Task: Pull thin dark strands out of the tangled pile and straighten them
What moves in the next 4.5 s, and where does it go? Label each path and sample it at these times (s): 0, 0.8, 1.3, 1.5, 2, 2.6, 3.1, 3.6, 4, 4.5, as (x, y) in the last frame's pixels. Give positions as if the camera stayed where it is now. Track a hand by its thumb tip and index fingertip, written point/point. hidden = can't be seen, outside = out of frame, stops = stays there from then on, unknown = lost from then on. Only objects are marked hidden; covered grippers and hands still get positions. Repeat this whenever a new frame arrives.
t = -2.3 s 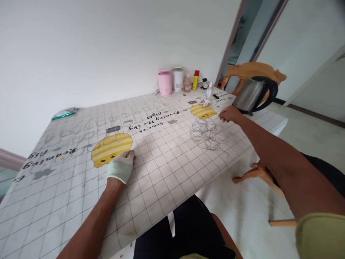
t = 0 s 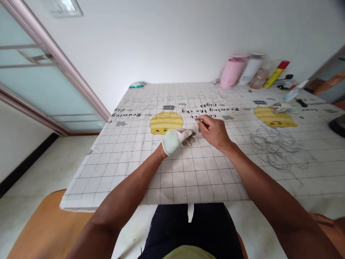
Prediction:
thin dark strand: (196, 126) (193, 129) (196, 131) (196, 130) (191, 129) (191, 131) (189, 133) (187, 144) (186, 146) (186, 140)
left hand: (192, 130)/(195, 136) (187, 126)/(188, 133) (192, 129)/(193, 128) (194, 132)/(195, 129) (187, 128)/(188, 129) (188, 129)/(190, 128) (188, 129)/(189, 132) (191, 143)/(188, 145) (189, 144)/(187, 145) (186, 139)/(184, 142)
right hand: (196, 122)/(195, 124) (199, 126)/(199, 128) (204, 122)/(205, 124) (199, 125)/(200, 127) (195, 129)/(193, 131) (194, 129)/(193, 132) (191, 133)/(190, 136) (194, 138)/(186, 138) (195, 138)/(193, 141) (200, 134)/(193, 135)

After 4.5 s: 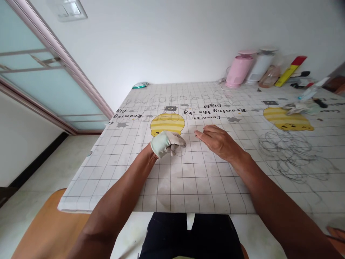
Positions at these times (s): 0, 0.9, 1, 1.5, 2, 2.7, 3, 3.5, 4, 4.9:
thin dark strand: (185, 145) (190, 143) (191, 141) (188, 134) (190, 136) (190, 139) (192, 137) (193, 138) (191, 139) (195, 134)
left hand: (186, 143)/(183, 146) (190, 142)/(189, 145) (189, 141)/(189, 144) (185, 128)/(186, 131) (177, 122)/(183, 128) (185, 137)/(188, 134) (185, 135)/(189, 132) (191, 140)/(191, 139) (189, 143)/(192, 139) (180, 131)/(182, 138)
right hand: (202, 138)/(194, 138) (197, 140)/(203, 146) (199, 138)/(205, 144) (194, 136)/(196, 145) (195, 137)/(201, 147) (194, 140)/(203, 149) (197, 137)/(206, 146) (197, 137)/(203, 146) (195, 141)/(195, 147) (204, 135)/(199, 137)

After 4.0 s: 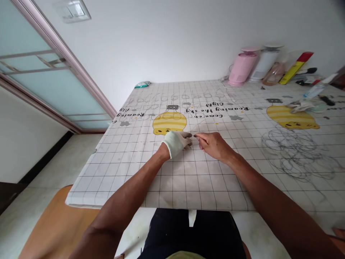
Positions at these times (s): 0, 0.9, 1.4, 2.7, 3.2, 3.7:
thin dark strand: (193, 137) (197, 132) (215, 113) hidden hidden hidden
left hand: (191, 141)/(194, 137) (182, 130)/(183, 136) (184, 131)/(185, 138) stops
right hand: (197, 139)/(197, 145) (205, 133)/(201, 135) (220, 115)/(218, 119) (309, 116)/(305, 120) (311, 137)/(314, 135) unknown

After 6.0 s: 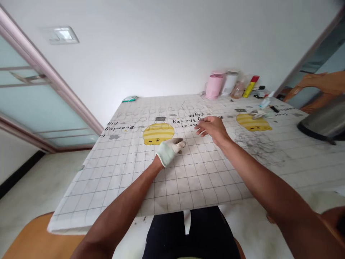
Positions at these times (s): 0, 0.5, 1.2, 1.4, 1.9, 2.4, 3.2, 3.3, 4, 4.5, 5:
thin dark strand: (196, 132) (176, 144) (173, 142) (175, 140) (175, 140) (177, 140) (178, 143) (179, 142) (178, 149) (177, 148) (177, 146)
left hand: (184, 142)/(185, 141) (175, 135)/(175, 130) (167, 134)/(171, 138) (171, 134)/(173, 139) (174, 138)/(177, 143) (176, 141)/(180, 144) (178, 144)/(180, 148) (178, 143)/(181, 148) (177, 150)/(177, 154) (176, 152)/(175, 152) (172, 150)/(171, 152)
right hand: (197, 124)/(199, 124) (177, 144)/(180, 144) (178, 139)/(177, 141) (180, 136)/(178, 137) (177, 139)/(175, 140) (178, 140)/(177, 144) (179, 141)/(181, 143) (179, 141)/(181, 142) (181, 148)/(179, 152) (182, 146)/(183, 151) (185, 143)/(184, 149)

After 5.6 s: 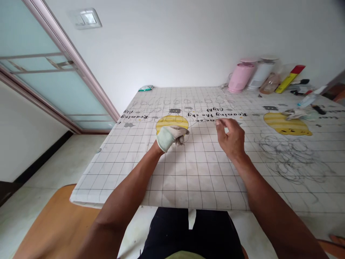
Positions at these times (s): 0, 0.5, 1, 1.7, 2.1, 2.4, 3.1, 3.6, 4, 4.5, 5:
thin dark strand: (200, 122) (192, 138) (194, 141) (197, 138) (200, 131) (194, 135) (192, 135) (194, 133) (196, 136) stops
left hand: (186, 132)/(188, 135) (190, 135)/(192, 138) (196, 138)/(197, 142) (195, 140)/(196, 143) (194, 135)/(196, 138) (191, 132)/(194, 135) (187, 136)/(191, 133) (185, 132)/(190, 130) (194, 139)/(194, 135) (192, 136)/(195, 142) (193, 135)/(195, 138)
right hand: (213, 125)/(211, 126) (193, 137)/(193, 141) (197, 135)/(196, 134) (205, 127)/(202, 129) (208, 125)/(202, 130) (195, 137)/(193, 137) (198, 137)/(194, 136) (200, 134)/(197, 134) (200, 135)/(196, 135) (200, 135)/(196, 136) (198, 137)/(195, 138)

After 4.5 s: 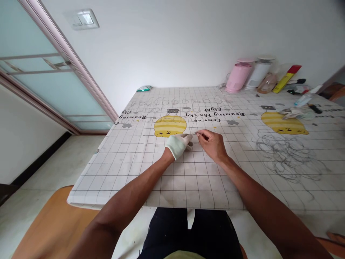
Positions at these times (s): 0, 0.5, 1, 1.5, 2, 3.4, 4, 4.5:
thin dark strand: (194, 135) (193, 136) (192, 139) (206, 127) (228, 116) hidden hidden hidden
right hand: (197, 135)/(194, 136) (196, 136)/(193, 138) (195, 138)/(195, 141) (212, 126)/(211, 130) (232, 117)/(230, 118) (305, 141)/(303, 137) (332, 139)/(325, 141) (329, 131)/(318, 126)

